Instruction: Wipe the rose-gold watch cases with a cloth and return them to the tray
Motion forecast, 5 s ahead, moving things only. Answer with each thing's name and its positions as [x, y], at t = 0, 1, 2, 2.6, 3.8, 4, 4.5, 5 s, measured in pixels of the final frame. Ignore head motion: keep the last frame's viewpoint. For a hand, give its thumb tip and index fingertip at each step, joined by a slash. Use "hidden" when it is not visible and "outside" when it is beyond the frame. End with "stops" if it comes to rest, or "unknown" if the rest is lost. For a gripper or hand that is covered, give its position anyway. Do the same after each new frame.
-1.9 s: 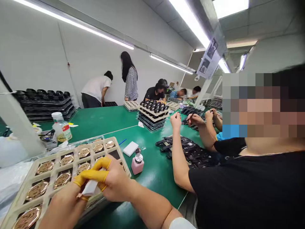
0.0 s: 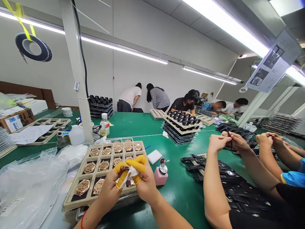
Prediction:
white wiping cloth: [130, 175] [132, 184] [133, 184] [134, 198] [134, 178] [133, 169] [129, 179] [128, 182]
rose-gold watch case: [126, 169] [122, 179] [121, 177] [117, 191] [122, 168] [124, 167] [122, 168] [129, 167]
left hand: [129, 173]/[133, 172] [124, 175]/[130, 173] [123, 175]/[127, 171] [121, 183]/[128, 179] [128, 170]/[128, 178] [125, 171]/[125, 175] [125, 168]/[125, 167] unknown
right hand: [129, 172]/[125, 163] [128, 179]/[126, 171] [132, 179]/[130, 176] [130, 194]/[128, 189] [131, 166]/[130, 167] [127, 171]/[126, 172] [121, 178]/[124, 171] [125, 176]/[125, 183]

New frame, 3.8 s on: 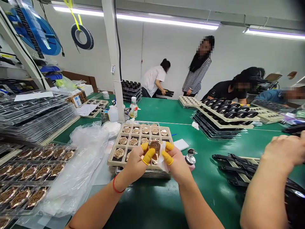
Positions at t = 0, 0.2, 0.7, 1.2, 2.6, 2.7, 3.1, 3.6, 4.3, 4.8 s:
white wiping cloth: [163, 159] [162, 151] [157, 159] [156, 161] [193, 150] [192, 149] [172, 150] [169, 148] [190, 160] [189, 160]
rose-gold watch case: [154, 148] [155, 147] [153, 147] [156, 147] [165, 145] stops
rose-gold watch case: [126, 130] [126, 130] [126, 130] [126, 130] [126, 130] [126, 130] [127, 130] [132, 131] [165, 165] [168, 169]
left hand: [157, 150]/[156, 157] [154, 150]/[153, 154] [154, 148]/[153, 147] unknown
right hand: [161, 148]/[158, 148] [156, 151]/[154, 152] [150, 155]/[153, 150] [154, 155]/[153, 161] [195, 139]/[190, 142] [193, 138]/[188, 139] [175, 150]/[172, 142] [176, 144]/[175, 142] [192, 165]/[188, 159] [192, 166]/[187, 159]

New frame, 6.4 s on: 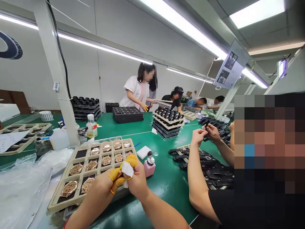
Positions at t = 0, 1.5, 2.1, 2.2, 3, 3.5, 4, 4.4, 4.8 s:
white wiping cloth: [127, 170] [128, 167] [128, 169] [123, 172] [126, 173] [124, 186] [134, 191] [129, 185] [130, 182]
rose-gold watch case: [121, 174] [117, 171] [112, 166] [109, 169] [111, 172] [111, 179] [111, 188] [109, 180] [112, 180]
left hand: [118, 177]/[120, 178] [118, 174]/[122, 171] [116, 168]/[116, 166] [117, 169]/[117, 166] [115, 171]/[120, 167] [111, 179]/[120, 176] [116, 188]/[123, 183] [112, 183]/[120, 173] [118, 180]/[122, 176]
right hand: [117, 167]/[117, 169] [123, 161]/[117, 164] [127, 163]/[123, 154] [119, 167]/[116, 156] [116, 173]/[115, 168] [114, 191]/[112, 180] [123, 196]/[121, 189] [121, 187]/[118, 179] [117, 185]/[116, 180]

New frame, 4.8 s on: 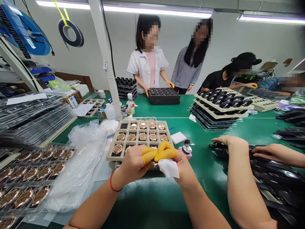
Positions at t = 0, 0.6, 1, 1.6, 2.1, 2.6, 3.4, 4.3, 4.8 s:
white wiping cloth: [169, 168] [167, 162] [164, 153] [163, 160] [163, 160] [161, 162] [162, 175] [169, 141] [163, 151]
rose-gold watch case: [154, 164] [154, 155] [158, 161] [156, 150] [154, 151] [151, 158] [145, 169] [157, 155] [155, 149]
left hand: [155, 160]/[159, 158] [156, 160]/[159, 160] [156, 158]/[159, 157] [158, 155]/[159, 150] [158, 156]/[160, 150] [148, 152]/[155, 151] [147, 164]/[155, 162] [158, 155]/[162, 153] [155, 149]/[158, 140]
right hand: [155, 166]/[155, 161] [160, 156]/[155, 148] [156, 149]/[154, 149] [157, 156]/[161, 149] [160, 156]/[161, 148] [153, 159]/[155, 149] [157, 176]/[155, 169] [165, 140]/[164, 137] [155, 148]/[152, 151]

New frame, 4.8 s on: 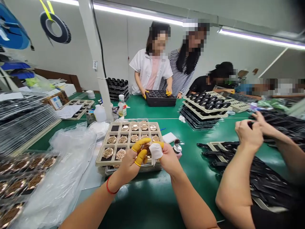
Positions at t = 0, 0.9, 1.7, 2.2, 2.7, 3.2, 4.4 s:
white wiping cloth: [156, 151] [151, 167] [156, 141] [152, 147] [151, 150] [151, 143] [157, 151]
rose-gold watch case: [147, 150] [149, 160] [112, 130] stops
rose-gold watch case: [125, 128] [125, 128] [125, 128] [124, 129] [146, 156] [149, 155] [146, 150]
left hand: [147, 151]/[151, 141] [145, 155]/[151, 151] [119, 125]/[117, 122] [129, 124]/[127, 123] [149, 151]/[151, 153] [147, 152]/[152, 150] [145, 151]/[146, 151]
right hand: [147, 150]/[145, 153] [141, 167]/[139, 161] [154, 139]/[153, 139] [149, 145]/[148, 141] [148, 147]/[144, 142] [149, 140]/[148, 142] [152, 145]/[146, 146]

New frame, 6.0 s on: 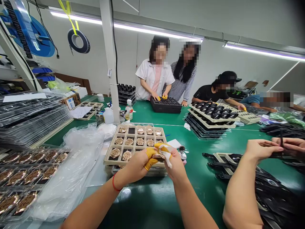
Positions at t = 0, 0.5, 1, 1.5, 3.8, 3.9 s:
white wiping cloth: [166, 157] [162, 154] [167, 155] [162, 155] hidden [163, 178]
rose-gold watch case: [159, 156] [152, 148] [151, 148] [151, 149] [148, 169] [148, 168]
left hand: [157, 158]/[159, 158] [150, 153]/[153, 145] [152, 147]/[152, 142] [150, 153]/[153, 148] [150, 168]/[157, 168] [151, 166]/[156, 166]
right hand: [160, 146]/[156, 146] [155, 150]/[152, 144] [161, 149]/[163, 148] [155, 151]/[153, 147] unknown

